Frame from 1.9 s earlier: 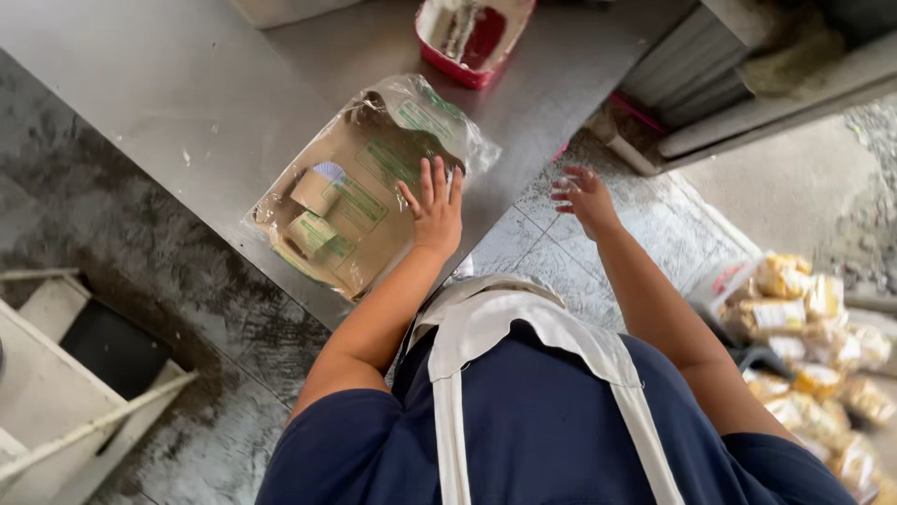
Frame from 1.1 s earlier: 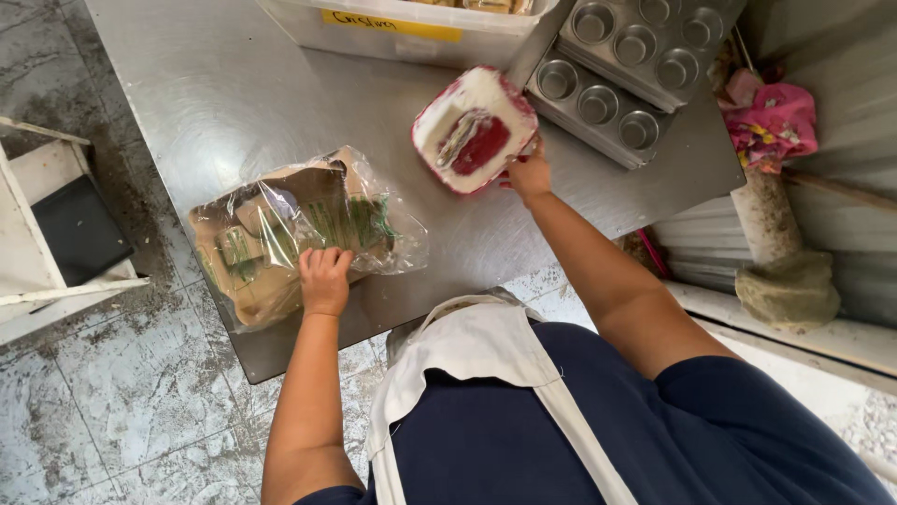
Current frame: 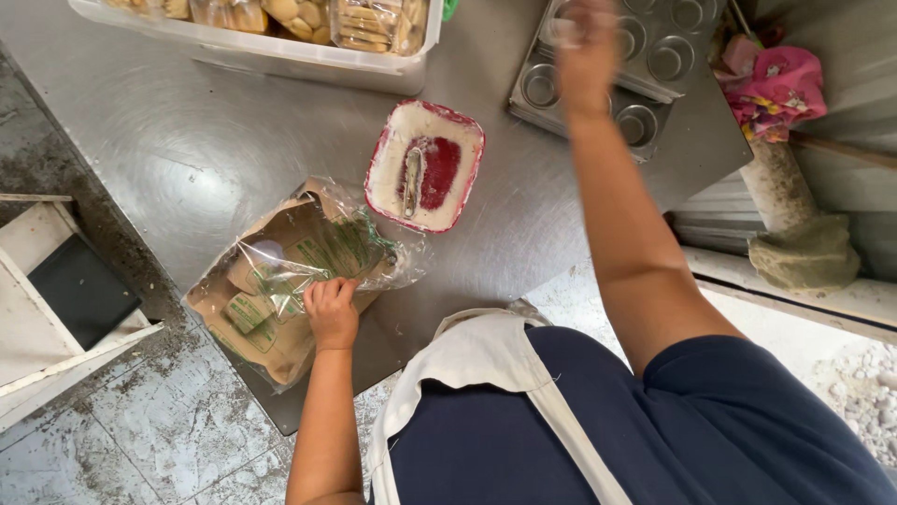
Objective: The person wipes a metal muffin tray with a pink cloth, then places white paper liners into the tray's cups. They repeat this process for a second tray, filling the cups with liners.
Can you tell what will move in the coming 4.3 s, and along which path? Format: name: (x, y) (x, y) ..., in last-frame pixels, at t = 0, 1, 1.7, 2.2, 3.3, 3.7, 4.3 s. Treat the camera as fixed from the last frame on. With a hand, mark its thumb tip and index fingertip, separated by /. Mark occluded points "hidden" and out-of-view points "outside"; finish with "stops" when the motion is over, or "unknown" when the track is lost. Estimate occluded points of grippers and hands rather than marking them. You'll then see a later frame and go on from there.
clear plastic bag with cardboard inside: (294, 278) (280, 289) (287, 287) (262, 285) stops
metal muffin tray: (645, 28) (617, 47) (612, 110) (581, 111) (524, 142) (515, 150) (516, 147)
stack of metal muffin trays: (610, 91) (571, 94) (559, 144) (530, 132) stops
brown cardboard sleeve: (249, 271) (242, 277) (247, 263) (225, 260) stops
stack of white paper liners: (265, 255) (258, 260) (267, 251) (244, 250) stops
left hand: (347, 292)/(356, 283) (343, 310)/(347, 298) (346, 312)/(347, 310) (403, 253)/(401, 236) (453, 207)/(442, 201) (443, 212)/(432, 205) (434, 210)/(421, 203)
right hand: (563, 28)/(579, 2) (561, 192)/(578, 183) (513, 223)/(515, 227) (729, 125)/(718, 128) (629, 67)/(627, 91) (603, 89)/(601, 103) (629, 83)/(672, 53)

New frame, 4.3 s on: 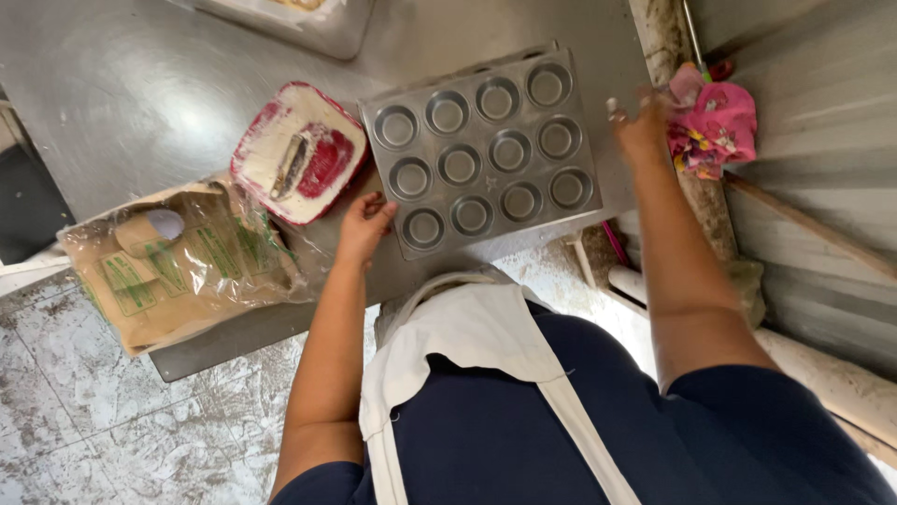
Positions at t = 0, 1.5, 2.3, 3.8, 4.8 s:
metal muffin tray: (484, 154) (521, 151) stops
pink patterned cloth: (712, 123) (639, 168) (633, 138) (639, 108) (576, 122)
left hand: (393, 206)/(383, 196) (641, 142)/(645, 141) (616, 118)/(625, 118) (631, 96)/(641, 117) (571, 95)/(590, 109)
right hand: (607, 104)/(653, 81) (663, 185)/(714, 115) (708, 131)/(728, 100) (673, 118)/(658, 113) (577, 94)/(576, 92)

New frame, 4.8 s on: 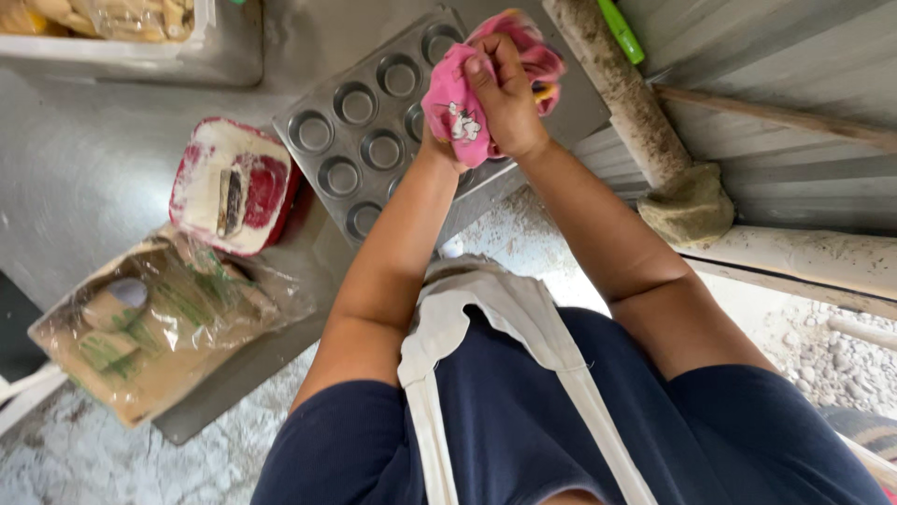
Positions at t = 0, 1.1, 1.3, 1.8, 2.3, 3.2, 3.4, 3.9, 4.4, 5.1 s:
pink patterned cloth: (484, 91) (454, 81) (473, 79) (518, 35) (600, 68) (662, 142) (629, 124) (667, 167) (650, 143) (626, 226)
left hand: (468, 67)/(492, 75) (479, 76)/(483, 71) (512, 113)/(488, 72) (498, 81)/(521, 75) (563, 161)/(590, 140) (656, 147)/(637, 141) (622, 132)/(622, 136) (653, 106)/(681, 152) (663, 167)/(643, 131) (628, 208)/(627, 199)
right hand: (477, 65)/(476, 63) (501, 89)/(495, 72) (532, 76)/(511, 59) (534, 37)/(540, 26) (598, 86)/(622, 69) (611, 172)/(631, 125) (595, 185)/(642, 132) (735, 169)/(678, 119) (672, 153)/(633, 132) (723, 122)/(738, 95)

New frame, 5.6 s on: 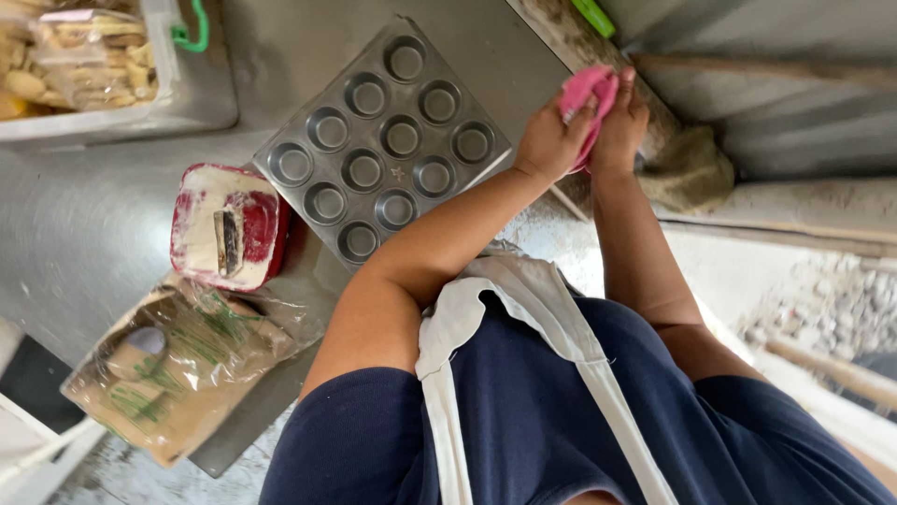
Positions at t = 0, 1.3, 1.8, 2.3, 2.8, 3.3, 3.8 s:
clear plastic bag with cardboard inside: (182, 368) (174, 349) (133, 382) (156, 337) (193, 324) (163, 327) (179, 337)
pink patterned cloth: (587, 109) (530, 42) stops
brown cardboard sleeve: (132, 359) (125, 350) (109, 341) (172, 319) (218, 304) (256, 291) (269, 364)
stack of white paper liners: (147, 342) (143, 325) hidden hidden hidden hidden (277, 376)
left hand: (589, 98)/(575, 101) (284, 309)/(266, 300) (224, 413)/(203, 413) (236, 300)/(166, 319) (218, 271)/(170, 261) (260, 296)/(232, 290) (279, 373)/(267, 359)
right hand: (628, 74)/(601, 80) (268, 280)/(197, 290) (223, 317)/(224, 311) (241, 352)/(233, 353) (304, 329)/(301, 328) (260, 307)/(253, 312) (249, 297)/(251, 302)

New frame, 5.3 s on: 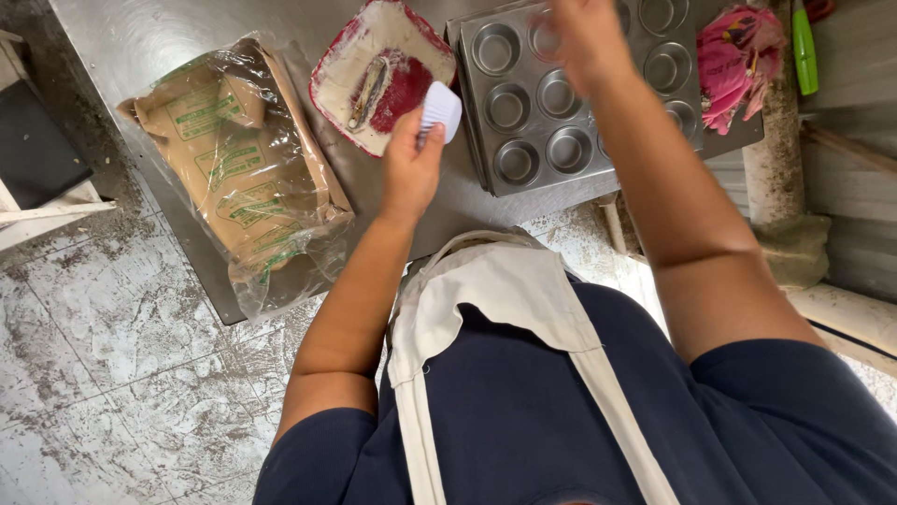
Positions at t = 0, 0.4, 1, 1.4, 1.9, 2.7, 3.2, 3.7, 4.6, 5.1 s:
red tub of white grease: (381, 77) (381, 77) (381, 77) (370, 71) (359, 80) (335, 85) (335, 85) (335, 85) (349, 95) (353, 100)
stack of white paper liners: (440, 112) (493, 122) (504, 119) (574, 118) (581, 111) (590, 107) (589, 105) (537, 102) (555, 120) (564, 119)
white paper liner: hidden hidden (484, 117) (406, 81) (396, 111) (434, 37) (445, 51) (455, 45) stops
white paper liner: hidden hidden hidden hidden hidden hidden hidden hidden (364, 126) (366, 144)
left hand: (443, 129)/(440, 113) (499, 158)/(499, 145) (468, 130)/(462, 123) (407, 84)/(405, 85) (405, 115)/(401, 116) (436, 64)/(438, 55) (473, 94)/(450, 75) (535, 141)/(546, 124) (364, 137)/(363, 138) (361, 159)/(362, 162)

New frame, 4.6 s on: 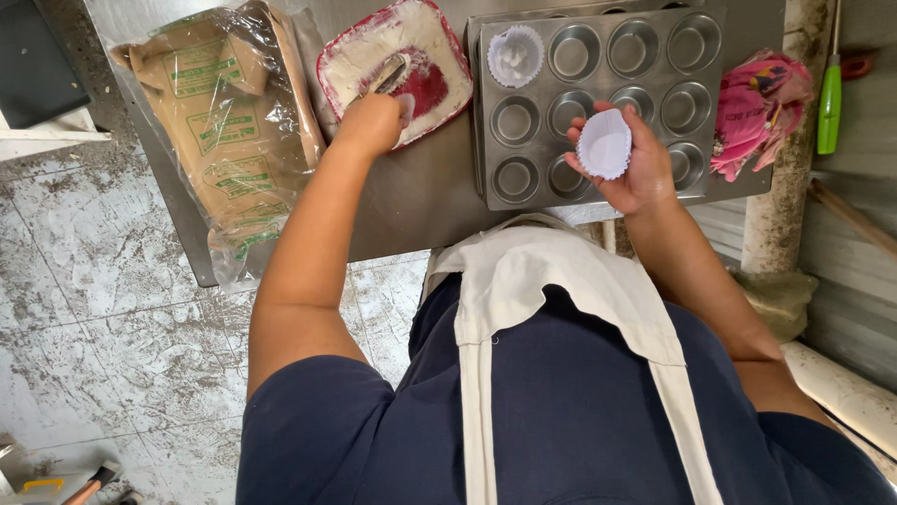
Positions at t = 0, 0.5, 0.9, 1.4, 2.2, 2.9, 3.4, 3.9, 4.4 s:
pink patterned cloth: (758, 109) (758, 109) (758, 109) (758, 109) (767, 107) (805, 99) (780, 74) stops
stack of white paper liners: (604, 144) (613, 145) (619, 140) (669, 128) (758, 156) (865, 115) (749, 102) (623, 116) (618, 112)
white paper liner: (404, 108) (401, 125) (399, 136) (510, 95) (523, 105) stops
left hand: (402, 119)/(400, 119) (392, 137)/(392, 140) (399, 130)/(393, 133) (491, 117)/(497, 110) (674, 91)/(685, 52) (749, 191)/(819, 82) (714, 147)/(737, 129) (620, 162)/(605, 150) (401, 69)/(397, 66)
right hand: (631, 107)/(599, 107) (642, 108)/(607, 107) (647, 102)/(610, 103) (707, 95)/(666, 91) (758, 130)/(765, 120) (850, 106)/(847, 108) (791, 74)/(754, 41) (646, 75)/(609, 53) (640, 74)/(609, 54)

